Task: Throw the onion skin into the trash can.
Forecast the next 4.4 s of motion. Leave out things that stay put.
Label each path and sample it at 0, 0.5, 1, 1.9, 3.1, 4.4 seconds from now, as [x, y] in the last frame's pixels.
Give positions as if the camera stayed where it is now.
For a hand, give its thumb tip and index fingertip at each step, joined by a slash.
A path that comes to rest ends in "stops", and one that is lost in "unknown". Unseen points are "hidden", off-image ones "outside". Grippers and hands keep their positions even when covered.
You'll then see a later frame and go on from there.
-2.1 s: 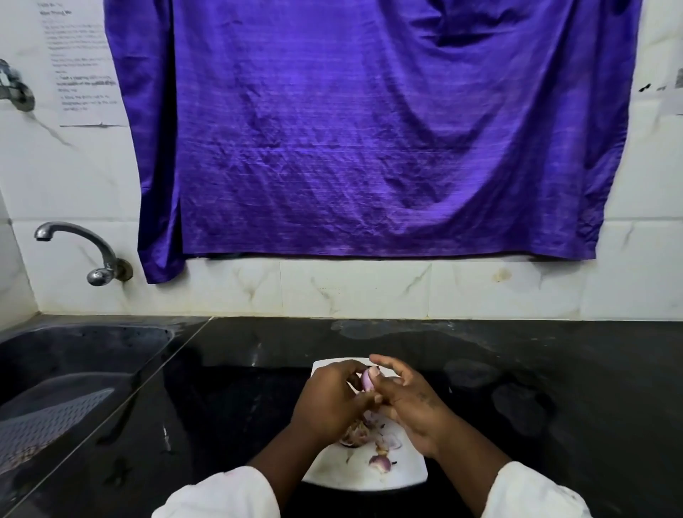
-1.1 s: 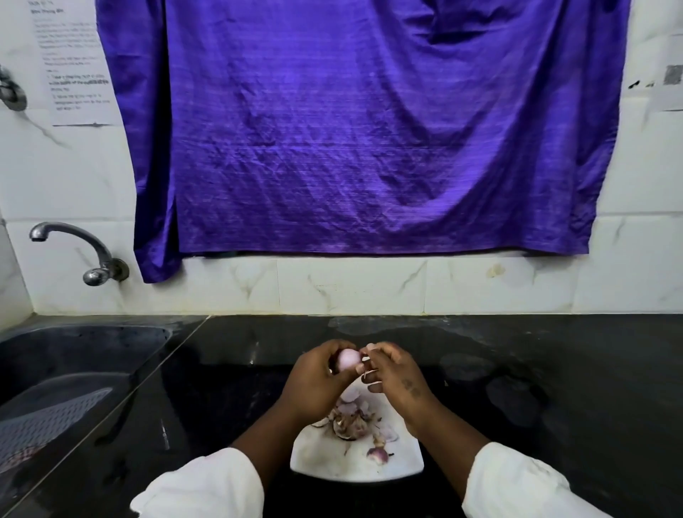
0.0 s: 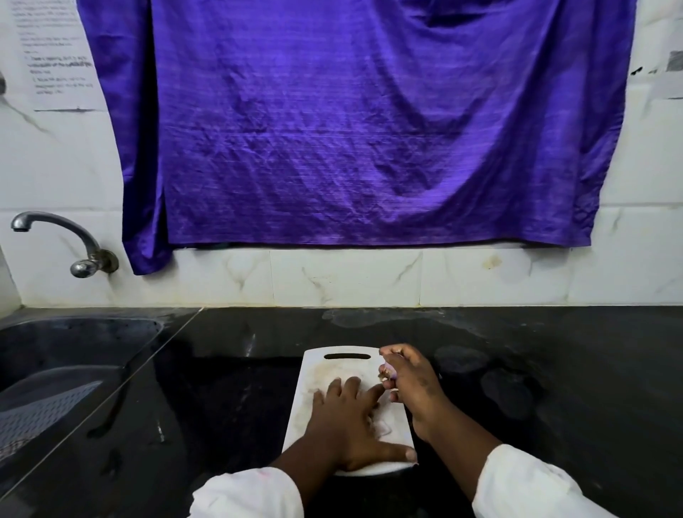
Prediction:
small purple onion: [388, 373] [389, 377] [392, 378] [374, 406] hidden hidden
bunch of onion skins: [376, 425] hidden hidden [350, 423] [334, 396] [330, 388]
left hand: [413, 452]/[385, 383] [376, 407]/[371, 401] [384, 410]/[372, 409] [352, 391]/[336, 403] [334, 366]/[332, 389] [326, 365]/[332, 389]
right hand: [385, 352]/[379, 356] [385, 355]/[380, 360] [389, 360]/[382, 362] [360, 430]/[359, 417] [354, 408]/[354, 401] [339, 389]/[336, 383]

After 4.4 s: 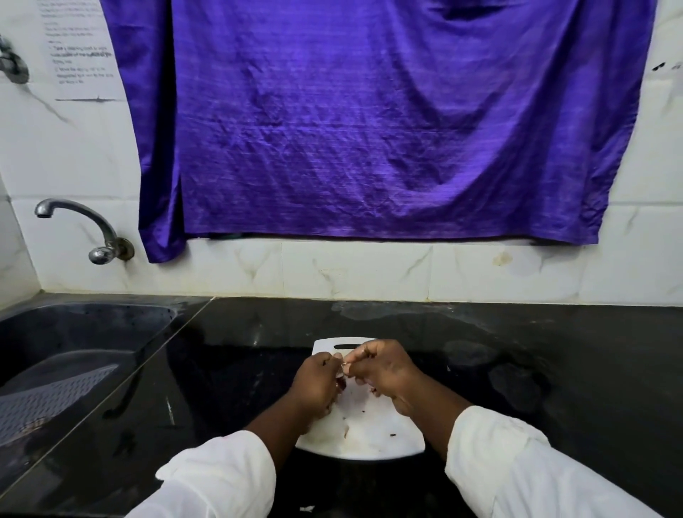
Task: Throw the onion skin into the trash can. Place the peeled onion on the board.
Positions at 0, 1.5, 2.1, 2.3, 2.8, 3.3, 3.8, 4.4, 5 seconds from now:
small purple onion: hidden outside outside outside hidden hidden hidden outside [341, 341]
bunch of onion skins: [341, 376] outside outside outside outside outside outside hidden hidden
left hand: [337, 354]/[343, 377] outside outside outside outside outside outside outside [297, 366]/[302, 355]
right hand: [350, 377]/[347, 371] outside outside outside outside outside outside outside [331, 360]/[329, 325]

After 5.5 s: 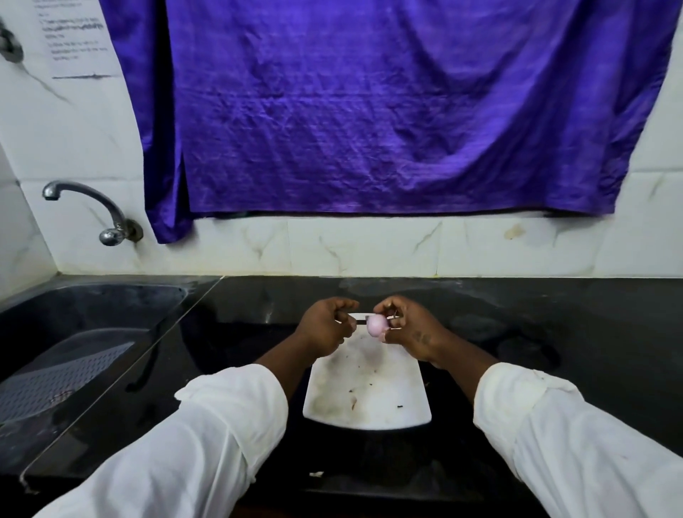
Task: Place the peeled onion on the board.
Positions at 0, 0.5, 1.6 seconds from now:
small purple onion: [377, 325] [374, 331] [373, 338]
left hand: [350, 329]/[354, 310] [362, 332]/[366, 325] [352, 334]/[357, 325]
right hand: [378, 339]/[376, 315] [384, 345]/[379, 322] [395, 346]/[377, 325]

